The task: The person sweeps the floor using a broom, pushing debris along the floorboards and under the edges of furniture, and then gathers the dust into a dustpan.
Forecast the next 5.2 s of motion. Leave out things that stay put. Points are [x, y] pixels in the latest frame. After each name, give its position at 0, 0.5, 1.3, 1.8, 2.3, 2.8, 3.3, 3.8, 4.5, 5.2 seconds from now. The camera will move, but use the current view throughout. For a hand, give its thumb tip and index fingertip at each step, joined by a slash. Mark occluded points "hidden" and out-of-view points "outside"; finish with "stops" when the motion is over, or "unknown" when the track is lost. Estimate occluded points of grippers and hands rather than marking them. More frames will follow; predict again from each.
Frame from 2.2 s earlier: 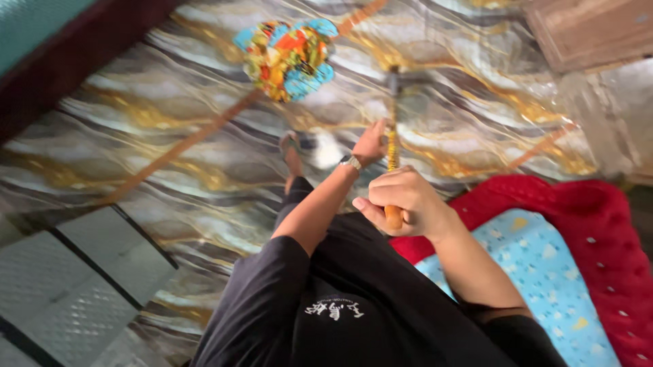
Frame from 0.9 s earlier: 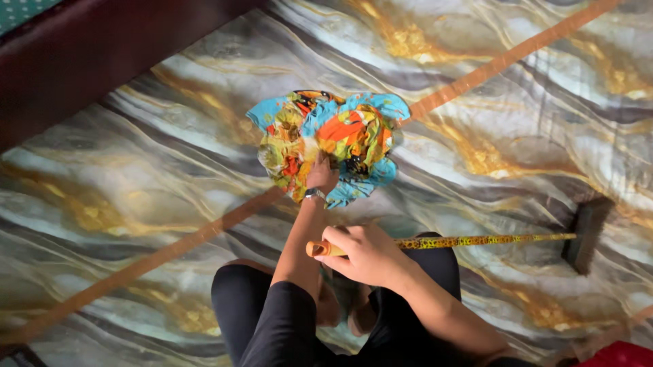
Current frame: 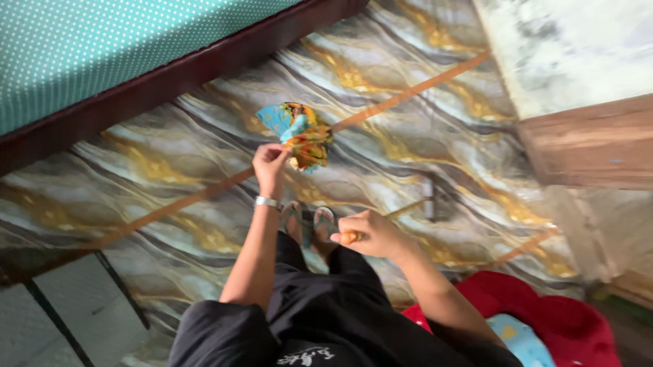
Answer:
yellow-handled broom: [402, 210] [303, 354] outside outside outside outside outside [73, 319] outside outside
blue and orange patterned cloth: [300, 135] [271, 180] [181, 317] [192, 351] [218, 322] [218, 322] [218, 322] [218, 322] [218, 322] hidden
left hand: [290, 150]/[287, 147] [204, 219]/[197, 221] outside outside outside outside outside [161, 259]/[162, 258] outside [33, 227]/[40, 224]
right hand: [334, 242]/[355, 237] outside outside outside outside outside outside outside outside outside

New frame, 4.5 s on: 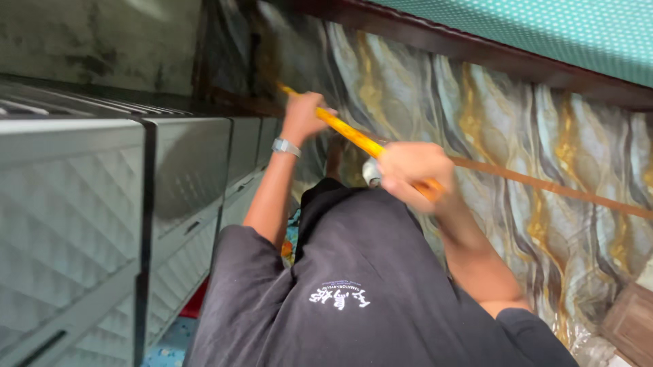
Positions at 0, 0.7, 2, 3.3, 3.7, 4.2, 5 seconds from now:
yellow-handled broom: [332, 120] [412, 126] [476, 139] [615, 294] [586, 286] [631, 334] [631, 186]
left hand: [335, 113]/[319, 110] [420, 144]/[413, 139] [457, 152]/[453, 148] [560, 276]/[555, 267] [507, 247]/[511, 243] [565, 309]/[562, 298] [548, 166]/[548, 162]
right hand: [384, 182]/[399, 187] [406, 142]/[431, 162] [516, 162]/[522, 189] outside outside outside outside

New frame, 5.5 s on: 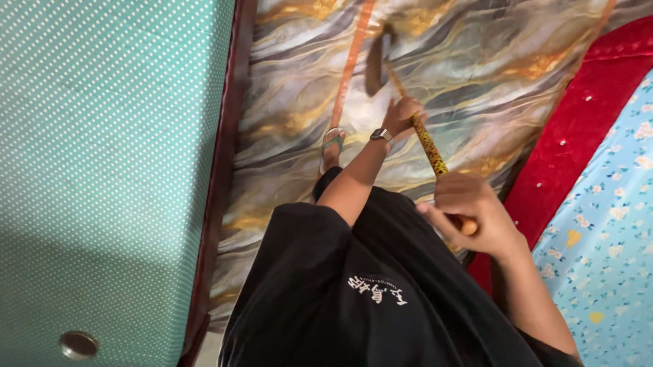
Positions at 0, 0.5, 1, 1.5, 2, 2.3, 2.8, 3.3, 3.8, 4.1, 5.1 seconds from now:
yellow-handled broom: [420, 129] [345, 154] [371, 84] [510, 76] [505, 111] [591, 76] [516, 97] [466, 4] outside outside outside
left hand: [424, 118]/[416, 118] [338, 144]/[332, 154] [361, 91]/[356, 89] [479, 79]/[469, 80] [452, 120]/[447, 119] [545, 82]/[531, 78] [452, 105]/[441, 100] [409, 30]/[406, 27] outside outside outside
right hand: [421, 203]/[450, 217] [419, 183]/[462, 186] [444, 121]/[470, 139] [581, 128]/[621, 143] outside outside outside outside outside outside outside

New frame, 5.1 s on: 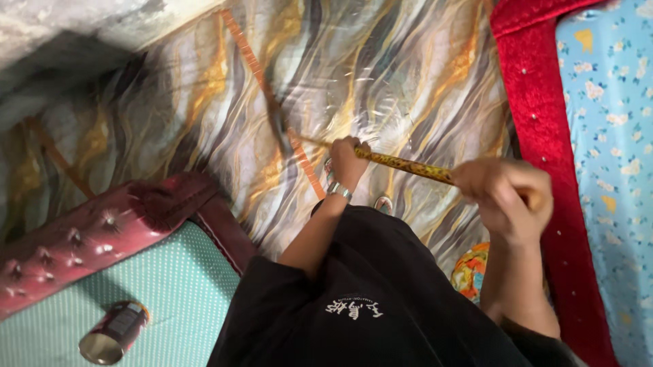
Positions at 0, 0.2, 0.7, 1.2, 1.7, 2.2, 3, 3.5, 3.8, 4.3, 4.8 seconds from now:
yellow-handled broom: [383, 159] [393, 147] [485, 167] [462, 186] [536, 217] [530, 190] outside [650, 138] outside [630, 14] [621, 51]
left hand: [369, 143]/[362, 150] [388, 130]/[381, 130] [467, 159]/[457, 153] [435, 185]/[440, 178] [505, 207]/[492, 200] [489, 171]/[484, 168] [592, 210]/[583, 207] [577, 132]/[572, 130] [611, 161]/[602, 159] [558, 35]/[553, 32] [548, 97]/[549, 88]
right hand: [517, 198]/[502, 212] [444, 186]/[460, 206] [615, 280]/[603, 283] [518, 247]/[533, 263] outside/[649, 354] [614, 259]/[624, 279] outside outside outside outside outside

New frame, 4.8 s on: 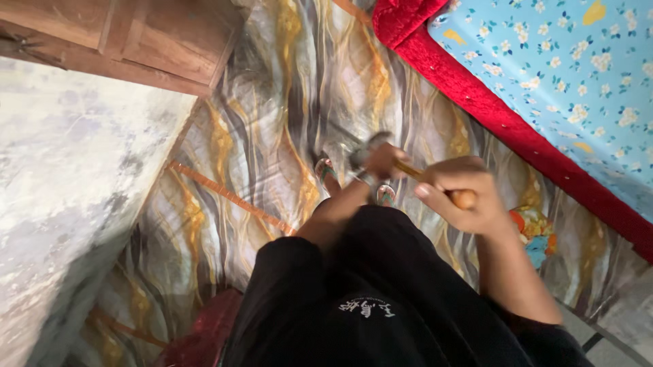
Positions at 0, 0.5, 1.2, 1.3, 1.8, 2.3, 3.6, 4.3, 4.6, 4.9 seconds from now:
yellow-handled broom: [406, 169] [330, 112] [204, 219] [202, 200] [251, 140] [281, 183] [357, 113] [281, 10] outside [273, 27]
left hand: [409, 172]/[408, 162] [343, 93]/[334, 96] [223, 198]/[219, 205] [226, 178]/[222, 181] [274, 112]/[268, 117] [299, 174]/[294, 177] [345, 122]/[340, 116] [291, 33]/[285, 33] outside [291, 69]/[282, 73]
right hand: [418, 186]/[439, 201] [351, 186]/[371, 195] [193, 257]/[220, 244] [196, 244]/[221, 237] [233, 220]/[262, 219] [278, 176]/[298, 181] [492, 70]/[493, 88] outside outside outside

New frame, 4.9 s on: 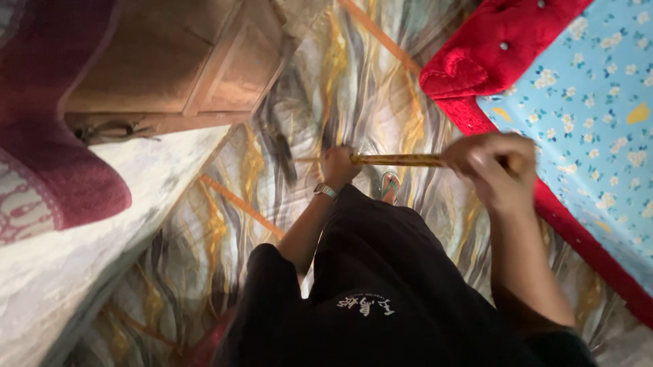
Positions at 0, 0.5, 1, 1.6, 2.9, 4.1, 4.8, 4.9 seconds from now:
yellow-handled broom: [377, 160] [384, 118] [489, 213] [449, 151] [481, 180] [415, 132] outside outside
left hand: [364, 159]/[355, 160] [384, 98]/[377, 102] [471, 204]/[462, 202] [420, 134]/[413, 134] [460, 168]/[451, 166] [407, 120]/[395, 125] outside outside
right hand: [483, 155]/[482, 171] [402, 204]/[432, 210] [539, 284]/[556, 270] [516, 236]/[542, 255] [551, 276]/[593, 294] [465, 170]/[488, 170] outside outside

